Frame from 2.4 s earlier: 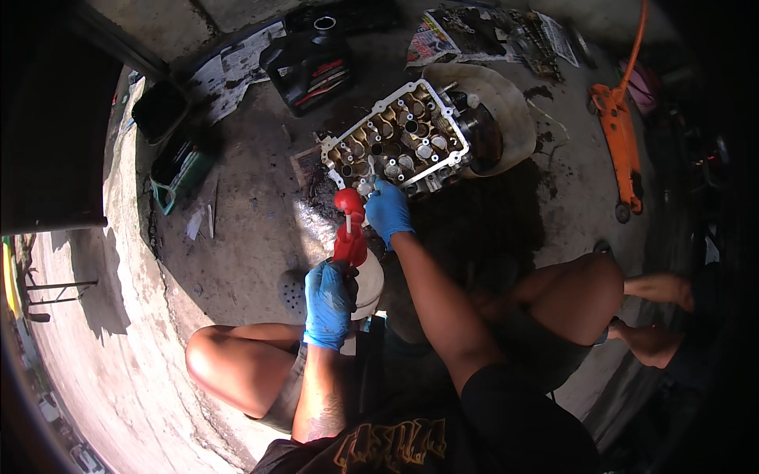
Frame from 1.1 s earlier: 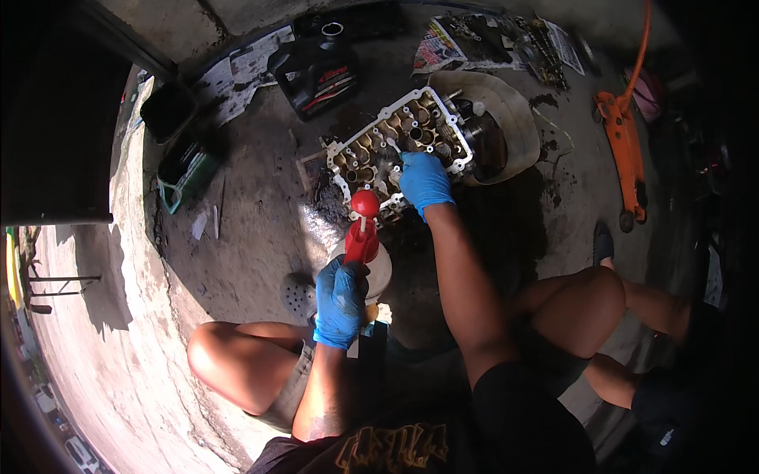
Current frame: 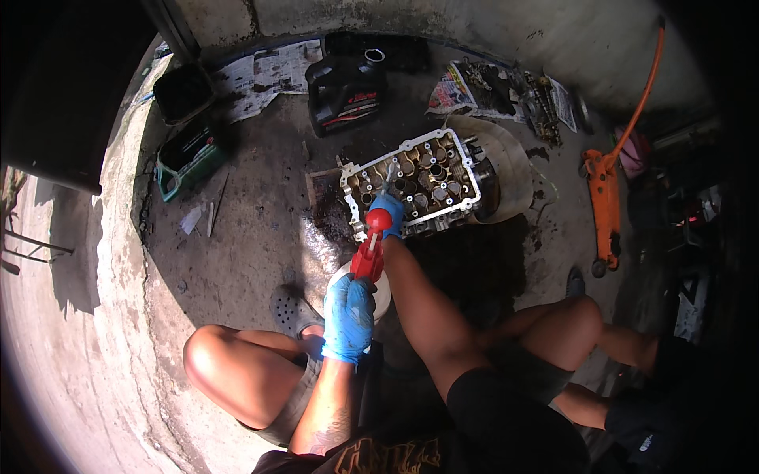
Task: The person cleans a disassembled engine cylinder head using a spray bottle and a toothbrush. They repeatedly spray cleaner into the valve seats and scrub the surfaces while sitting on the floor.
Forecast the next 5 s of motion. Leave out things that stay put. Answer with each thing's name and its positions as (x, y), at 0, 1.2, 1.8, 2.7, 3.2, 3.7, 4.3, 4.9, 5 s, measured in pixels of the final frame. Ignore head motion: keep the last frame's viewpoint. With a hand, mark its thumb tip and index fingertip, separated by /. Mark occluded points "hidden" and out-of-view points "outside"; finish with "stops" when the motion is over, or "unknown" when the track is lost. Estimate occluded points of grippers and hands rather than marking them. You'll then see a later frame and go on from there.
red and white pump spray bottle: (368, 263) (396, 267) (388, 265) (402, 270) (403, 265) (405, 261) (398, 258) (390, 257) (390, 258)
teal and white toothbrush: (388, 181) (434, 144) (439, 160) (454, 158) (449, 170) (457, 164) (447, 198) (415, 176) (414, 175)
left hand: (369, 295)/(369, 291) (402, 287)/(397, 283) (394, 284)/(390, 286) (406, 289)/(402, 290) (401, 283)/(405, 285) (393, 275)/(402, 288) (383, 268)/(395, 284) stops
right hand: (374, 197)/(371, 200) (440, 121)/(442, 121) (445, 151)/(447, 145) (468, 158)/(472, 159) (464, 177)/(467, 179) (460, 179)/(462, 180) (447, 208)/(449, 213) (414, 188)/(416, 193) (414, 190)/(415, 195)

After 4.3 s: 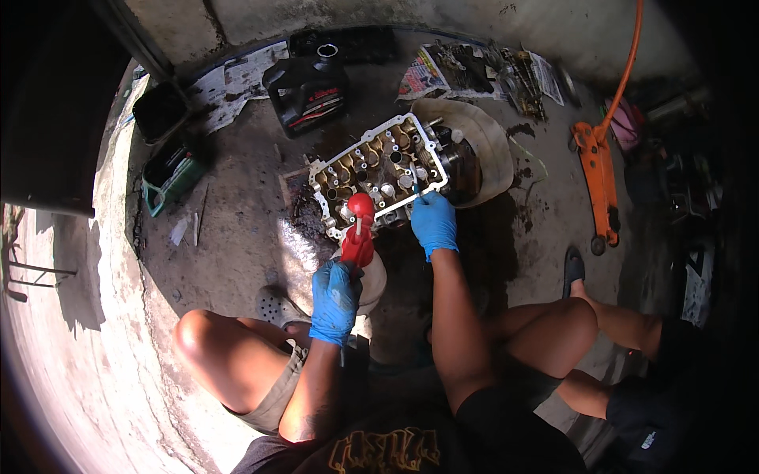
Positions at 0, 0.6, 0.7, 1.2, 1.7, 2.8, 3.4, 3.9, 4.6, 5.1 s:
red and white pump spray bottle: (357, 251) (349, 251) (350, 252) (354, 255) (355, 260) (353, 256) (354, 256) (365, 258) (363, 254) (383, 253)
teal and white toothbrush: (416, 185) (383, 166) (381, 165) (387, 176) (398, 181) (383, 186) (382, 191) (386, 192) (392, 195) (438, 163)
left hand: (342, 262)/(358, 277) (336, 262)/(353, 279) (337, 262)/(353, 279) (346, 271)/(358, 282) (352, 277)/(355, 278) (349, 276)/(352, 275) (343, 267)/(354, 278) (360, 271)/(363, 278) (372, 265)/(369, 274) (392, 267)/(388, 272)
right hand: (417, 195)/(420, 200) (383, 178)/(386, 183) (383, 180)/(385, 185) (385, 187)/(390, 192) (398, 193)/(404, 192) (384, 201)/(389, 206) (378, 204)/(381, 208) (410, 211)/(413, 207) (400, 208)/(405, 211) (450, 178)/(449, 171)

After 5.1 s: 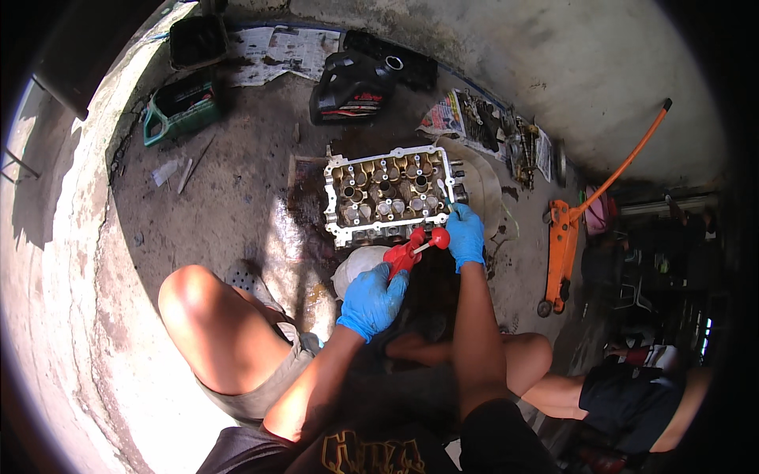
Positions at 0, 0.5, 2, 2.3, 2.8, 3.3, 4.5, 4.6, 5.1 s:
red and white pump spray bottle: (395, 260) (393, 257) (379, 257) (379, 255) (368, 250) (363, 251) (335, 252) (331, 249) (339, 247)
teal and white toothbrush: (447, 198) (439, 176) (408, 188) (402, 189) (406, 203) (380, 199) (351, 203) (350, 202) (355, 207)
left hand: (403, 273)/(392, 278) (397, 274)/(388, 276) (385, 268)/(377, 277) (385, 268)/(379, 276) (373, 259)/(368, 270) (374, 259)/(371, 272) (348, 259)/(344, 270) (345, 261)/(342, 270) (350, 254)/(348, 269)
right hand: (454, 213)/(453, 207) (445, 191)/(445, 189) (405, 206)/(406, 201) (402, 195)/(400, 199) (409, 220)/(410, 215) (386, 205)/(381, 212) (357, 206)/(353, 213) stops

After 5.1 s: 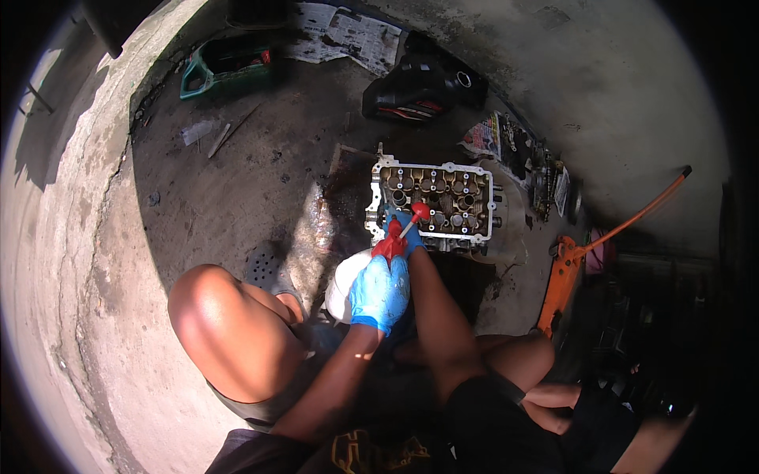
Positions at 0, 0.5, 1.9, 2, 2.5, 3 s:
red and white pump spray bottle: (385, 250) (425, 280) (422, 273) (422, 274) (429, 285) hidden
teal and white toothbrush: (390, 209) (477, 289) (528, 269) (526, 268) (533, 250) (459, 257)
left hand: (398, 260)/(389, 273) (442, 300)/(418, 293) (425, 283)/(414, 283) (424, 285)/(413, 285) (428, 300)/(423, 295) (410, 297)/(412, 286)
right hand: (393, 211)/(389, 217) (486, 297)/(479, 286) (529, 290)/(522, 278) (528, 289)/(522, 277) (518, 274)/(516, 264) (451, 270)/(449, 267)

